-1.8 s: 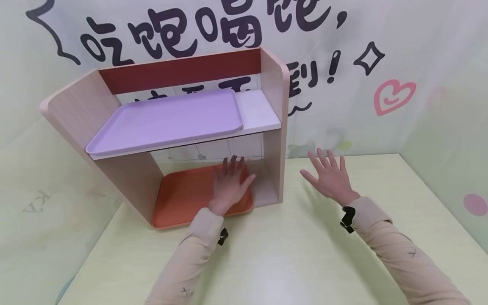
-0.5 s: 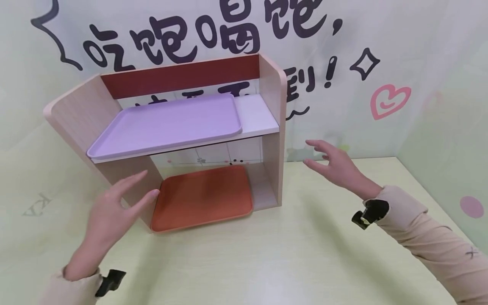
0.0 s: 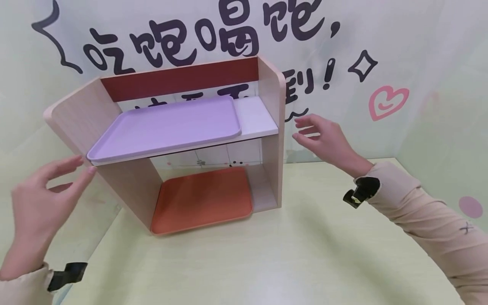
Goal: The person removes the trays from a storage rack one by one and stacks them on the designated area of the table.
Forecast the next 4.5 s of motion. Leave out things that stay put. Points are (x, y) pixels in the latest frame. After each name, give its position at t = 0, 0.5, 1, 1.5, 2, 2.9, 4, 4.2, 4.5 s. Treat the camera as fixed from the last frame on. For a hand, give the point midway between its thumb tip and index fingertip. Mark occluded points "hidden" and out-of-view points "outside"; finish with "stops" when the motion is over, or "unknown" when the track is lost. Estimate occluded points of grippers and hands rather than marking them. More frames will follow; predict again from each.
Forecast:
wooden two-tier storage rack: (193, 147) (193, 147) (193, 147) (195, 147) (198, 146) (236, 141) (263, 134) stops
purple tray: (172, 125) (172, 125) (172, 126) (174, 126) (177, 126) (217, 120) (243, 113) stops
orange tray: (203, 199) (203, 199) (203, 198) (203, 198) (204, 197) (229, 194) (248, 186) stops
left hand: (81, 165) (61, 143) (61, 135) (67, 132) (74, 132) (125, 121) (161, 106) stops
right hand: (288, 129) (273, 106) (272, 100) (274, 100) (280, 100) (327, 97) (357, 96) (356, 97) (354, 98)

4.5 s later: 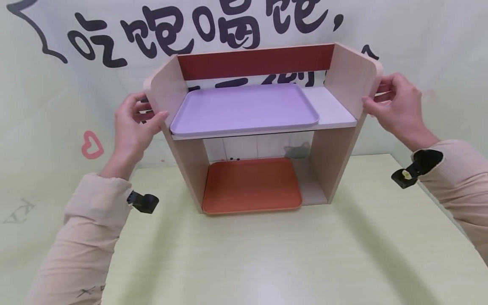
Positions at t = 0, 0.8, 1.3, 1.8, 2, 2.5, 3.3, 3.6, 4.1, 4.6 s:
purple tray: (242, 108) (244, 108) (244, 108) (244, 108) (244, 108) (244, 108) (247, 110) (250, 113) (253, 116) (255, 118)
right hand: (361, 94) (363, 98) (364, 106) (320, 107) (314, 105) (306, 107) (308, 114) (312, 118) (317, 124) (319, 128)

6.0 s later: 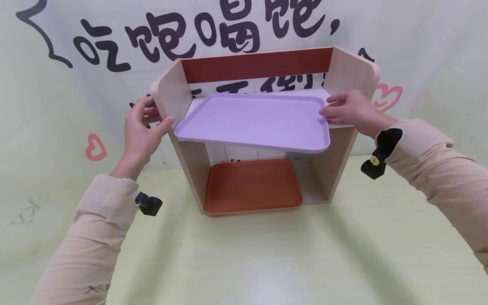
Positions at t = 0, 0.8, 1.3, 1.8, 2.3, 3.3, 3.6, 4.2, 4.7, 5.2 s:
purple tray: (257, 120) (258, 121) (262, 125) (264, 130) (265, 132) (271, 132) (277, 131) (287, 169) (280, 218) (276, 245)
right hand: (315, 106) (312, 108) (318, 112) (324, 118) (323, 120) (333, 118) (343, 118) (358, 142) (340, 183) (323, 212)

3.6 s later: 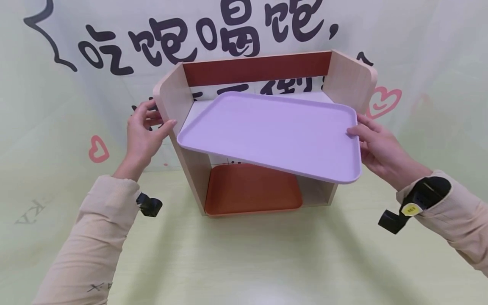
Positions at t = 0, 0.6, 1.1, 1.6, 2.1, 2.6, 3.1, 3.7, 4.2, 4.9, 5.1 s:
purple tray: (277, 133) (287, 170) (280, 219) (276, 246) (271, 256) stops
right hand: (341, 120) (356, 144) (339, 184) (323, 213) (311, 225) (310, 227) (308, 225) (307, 226) (307, 222) (294, 198) (293, 198)

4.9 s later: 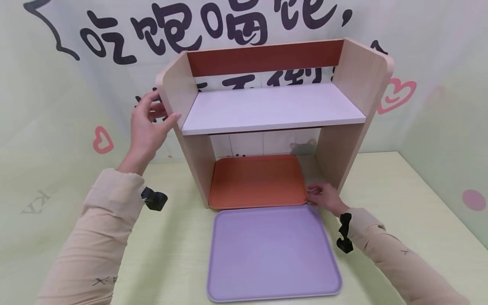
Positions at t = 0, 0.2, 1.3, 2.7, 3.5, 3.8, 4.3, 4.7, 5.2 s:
orange tray: (258, 181) (257, 181) (259, 184) (266, 197) (267, 198) (267, 197) (267, 197) (268, 201) (269, 203)
right hand: (300, 193) (298, 194) (300, 202) (303, 229) (309, 200) (310, 195) (306, 193) (308, 197) (309, 200)

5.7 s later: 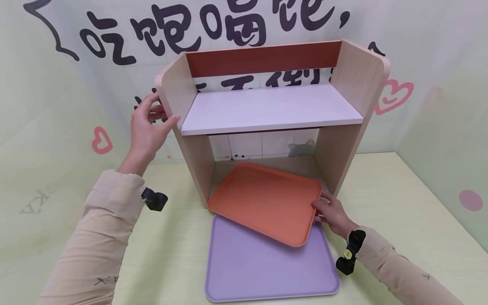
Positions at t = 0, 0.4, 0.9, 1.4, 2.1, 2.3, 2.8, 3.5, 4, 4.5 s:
orange tray: (268, 202) (269, 203) (270, 205) (272, 233) (270, 247) (270, 248) stops
right hand: (307, 198) (310, 197) (314, 197) (315, 210) (311, 216) (310, 217) (310, 218) stops

